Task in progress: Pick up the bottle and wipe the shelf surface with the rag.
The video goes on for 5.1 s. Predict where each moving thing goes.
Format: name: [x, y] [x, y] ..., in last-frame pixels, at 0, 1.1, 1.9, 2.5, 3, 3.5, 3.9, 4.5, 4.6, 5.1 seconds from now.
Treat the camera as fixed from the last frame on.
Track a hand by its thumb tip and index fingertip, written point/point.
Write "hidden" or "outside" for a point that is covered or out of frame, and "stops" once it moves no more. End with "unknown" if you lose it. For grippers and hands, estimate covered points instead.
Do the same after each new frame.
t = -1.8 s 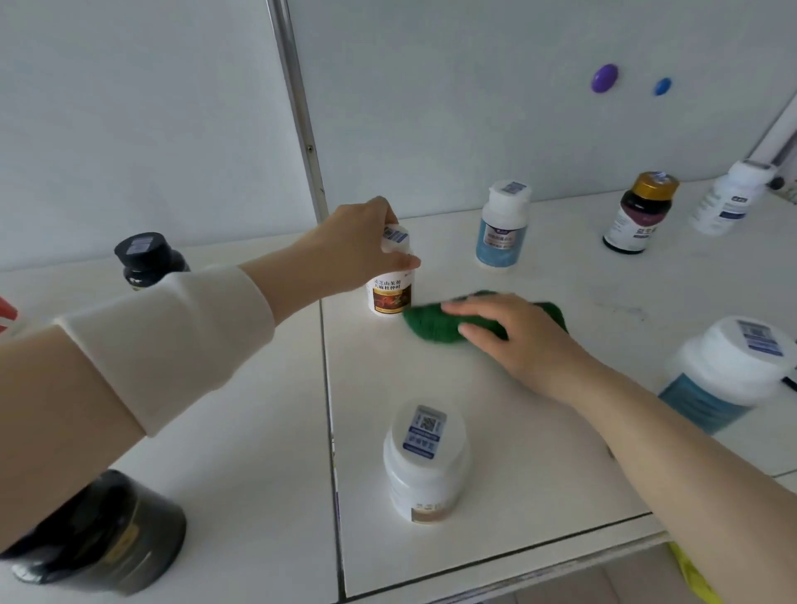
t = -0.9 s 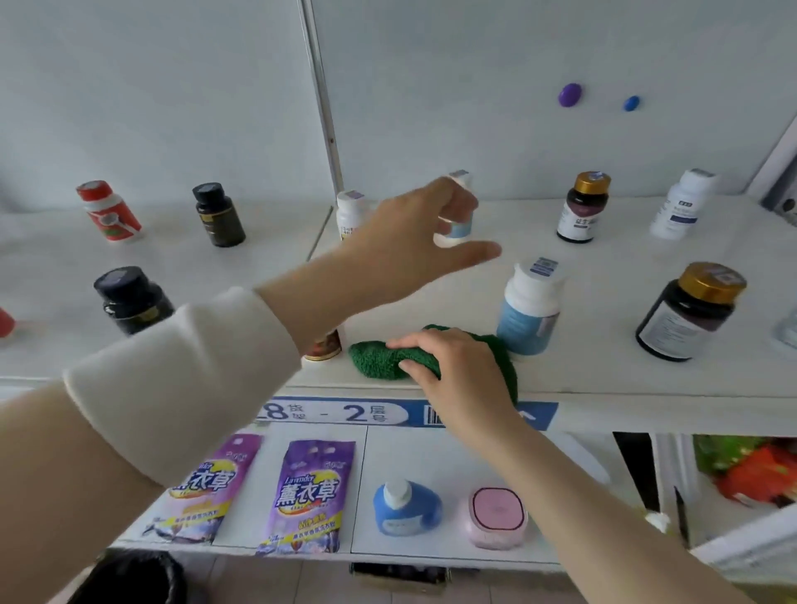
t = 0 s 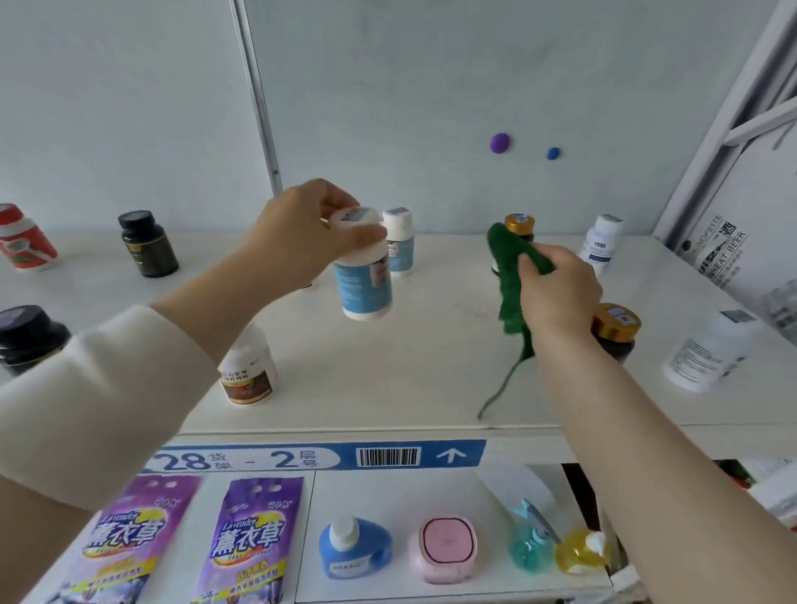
green rag: [513, 284] [472, 305] [506, 324] [438, 433] [385, 370] [409, 345] [423, 474] [502, 328] [494, 307] [459, 264]
large white bottle with blue label: [362, 264] [347, 278] [368, 325] [353, 308] [326, 291] [326, 294] [376, 320] [406, 354] stops
left hand: [383, 220]/[362, 203] [360, 241]/[346, 222] [393, 300]/[374, 271] [370, 273]/[351, 249] [341, 251]/[319, 227] [340, 251]/[317, 227] [396, 287]/[374, 262] [451, 325]/[420, 292] [442, 284]/[412, 254] [412, 232]/[404, 212]
right hand: [529, 252]/[526, 239] [454, 285]/[450, 270] [505, 291]/[505, 275] [421, 408]/[397, 388] [360, 361]/[346, 334] [386, 330]/[370, 306] [417, 452]/[381, 443] [515, 292]/[506, 274] [507, 271]/[501, 257] [464, 237]/[467, 225]

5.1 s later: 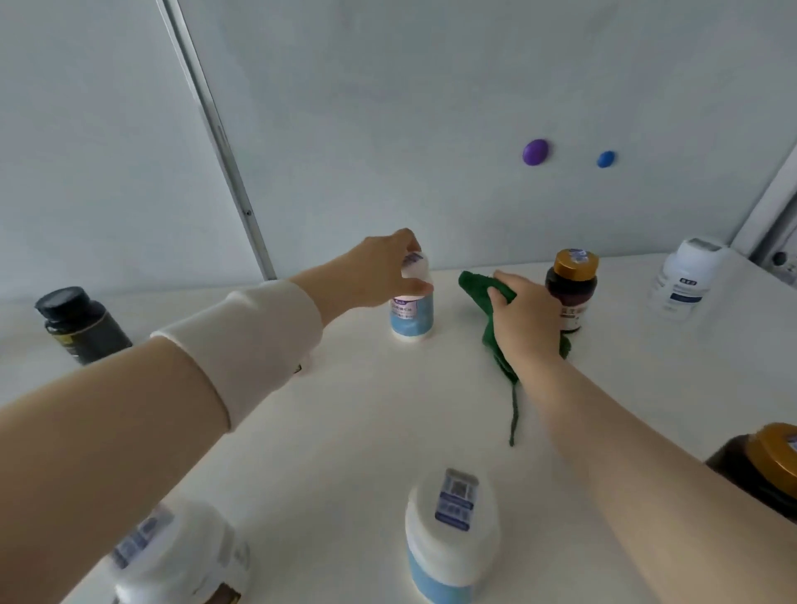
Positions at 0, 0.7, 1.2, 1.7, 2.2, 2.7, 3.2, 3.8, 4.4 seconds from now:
green rag: [494, 318] [419, 333] [383, 344] [438, 329] [513, 429] [562, 528] [629, 558] outside outside
large white bottle with blue label: [451, 536] [451, 536] [451, 536] [451, 536] [451, 536] [451, 536] [451, 536] [477, 554] [477, 548]
small white bottle with blue label: [411, 299] [351, 227] [344, 220] [372, 256] [422, 308] [435, 322] stops
left hand: [430, 287]/[417, 256] [370, 209]/[356, 188] [360, 200]/[347, 174] [393, 239]/[379, 208] [443, 295]/[432, 262] [457, 307]/[445, 271] [625, 555]/[527, 408] [537, 556]/[497, 445] outside
right hand: [499, 283]/[499, 264] [405, 320]/[381, 307] [373, 342]/[348, 332] [418, 333]/[406, 312] [470, 394]/[460, 387] [510, 521]/[470, 484] [581, 496]/[546, 462] outside outside

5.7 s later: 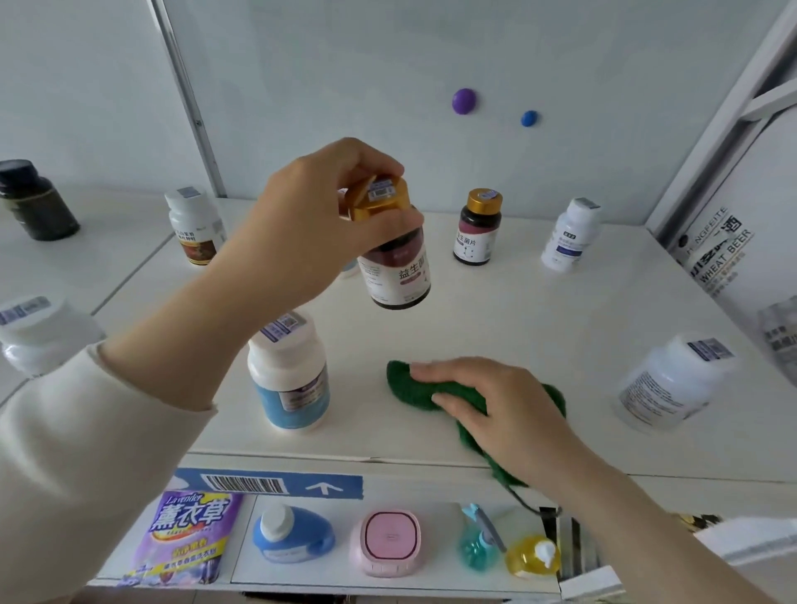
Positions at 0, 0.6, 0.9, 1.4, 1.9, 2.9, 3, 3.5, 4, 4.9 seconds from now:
green rag: [461, 405] [443, 433] [519, 529] outside [728, 363] [709, 362] [704, 362] [616, 250] [766, 428] [783, 466]
large dark bottle with gold cap: [390, 244] [417, 257] [493, 310] [569, 385] stops
large white bottle with navy stripe: [675, 381] [675, 381] [675, 381] [675, 381] [679, 387] [636, 298] [639, 307] [642, 311] [643, 315] [667, 274]
left hand: [419, 210]/[413, 167] [453, 217]/[444, 171] [536, 284]/[522, 231] [619, 370]/[602, 323] [740, 379]/[714, 318] [677, 294]/[686, 265] [681, 304]/[692, 273] [686, 319]/[707, 285] [688, 324]/[704, 290] [715, 265]/[716, 231]
right hand: [427, 396]/[400, 366] [407, 418]/[377, 386] [488, 498]/[448, 481] outside [708, 339]/[690, 307] [666, 353]/[642, 320] [670, 341]/[643, 307] [608, 234]/[593, 219] [733, 421]/[696, 379] [734, 424]/[695, 389]

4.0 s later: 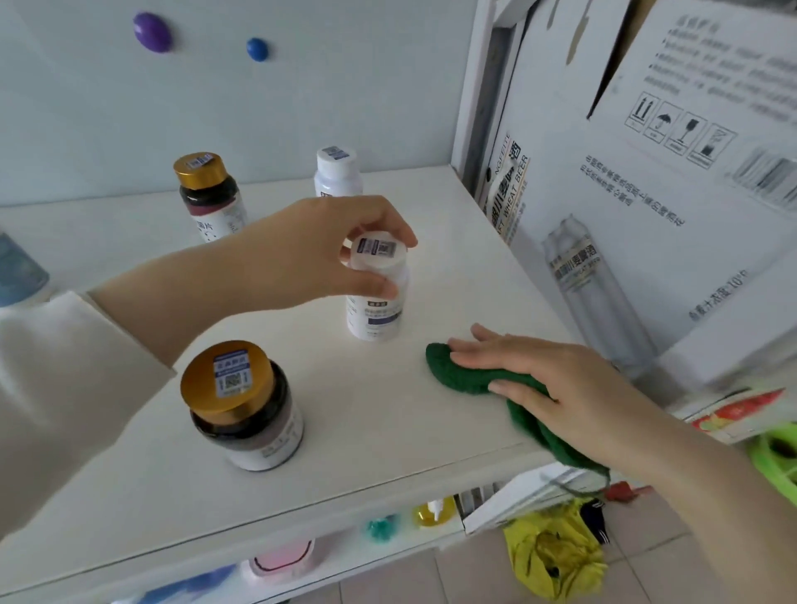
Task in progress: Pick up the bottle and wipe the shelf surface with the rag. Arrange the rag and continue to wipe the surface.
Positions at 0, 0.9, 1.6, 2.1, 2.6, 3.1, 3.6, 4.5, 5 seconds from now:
green rag: [504, 389] [511, 432] [429, 411] [632, 561] outside outside outside outside outside
large white bottle with navy stripe: [376, 286] [373, 237] [331, 229] [468, 341] stops
left hand: [408, 292]/[427, 245] [396, 220]/[406, 173] [354, 205]/[364, 145] [502, 335]/[509, 275] [619, 496]/[628, 497] outside outside outside outside
right hand: [480, 386]/[438, 349] [466, 397]/[424, 368] [402, 404]/[358, 394] [606, 538]/[550, 497] [698, 592]/[636, 543] outside outside outside outside

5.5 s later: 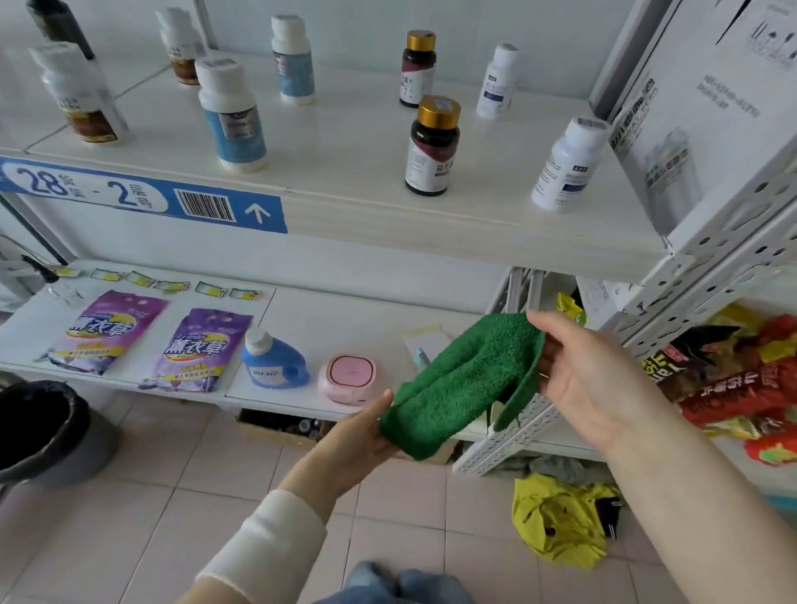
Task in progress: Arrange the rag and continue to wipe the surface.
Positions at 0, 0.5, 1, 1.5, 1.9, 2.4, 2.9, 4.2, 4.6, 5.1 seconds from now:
green rag: [467, 380] [447, 382] [453, 403] [448, 373] [441, 373] [465, 379] [495, 365] [521, 116] [612, 28] [556, 119]
left hand: [391, 394]/[411, 404] [354, 357]/[342, 324] [378, 411]/[405, 433] [350, 370]/[335, 320] [341, 344]/[338, 341] [452, 312]/[474, 328] [461, 345]/[469, 341] [549, 60]/[524, 91] outside [517, 66]/[528, 43]
right hand: [517, 314]/[501, 321] [543, 355]/[542, 359] [550, 326]/[535, 305] [561, 349]/[547, 325] [566, 348]/[570, 340] [473, 338]/[468, 331] [536, 309]/[505, 295] [567, 87]/[532, 96] outside [541, 120]/[549, 96]

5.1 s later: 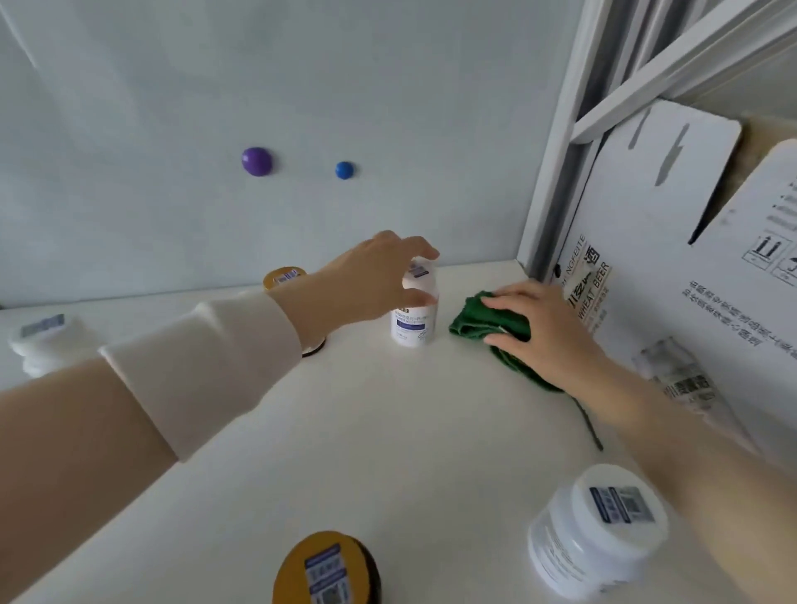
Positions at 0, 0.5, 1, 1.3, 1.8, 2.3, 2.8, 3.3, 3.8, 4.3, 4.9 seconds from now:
green rag: [501, 326] [464, 457] [433, 398] [411, 390] [401, 399] [349, 426] [252, 407] [212, 382] [198, 376] [175, 397] [76, 452]
small white bottle with blue label: [52, 344] [52, 344] [52, 344] [52, 344] [52, 344] [52, 344] [52, 344] [52, 344] [70, 367] [66, 362] [48, 353]
small white bottle with navy stripe: [415, 305] [412, 292] [411, 288] [421, 288] stops
small dark bottle with gold cap: [290, 299] [290, 299] [290, 299] [288, 308] [286, 323] [285, 315] [290, 306] stops
left hand: [433, 293]/[437, 251] [430, 273]/[428, 242] [428, 271]/[428, 238] [433, 275]/[430, 225] [315, 304]/[329, 254] [290, 288]/[310, 260] [289, 279]/[310, 257] [103, 346]/[132, 302] [112, 333]/[132, 303] [105, 321]/[125, 297] outside
right hand: [482, 332]/[481, 295] [488, 475]/[440, 438] [444, 408]/[402, 379] [419, 392]/[375, 372] [391, 403]/[367, 389] [337, 427]/[310, 416] [264, 407]/[212, 388] [238, 385]/[182, 360] [216, 382]/[170, 355] [188, 405]/[140, 380] [90, 462]/[35, 434]

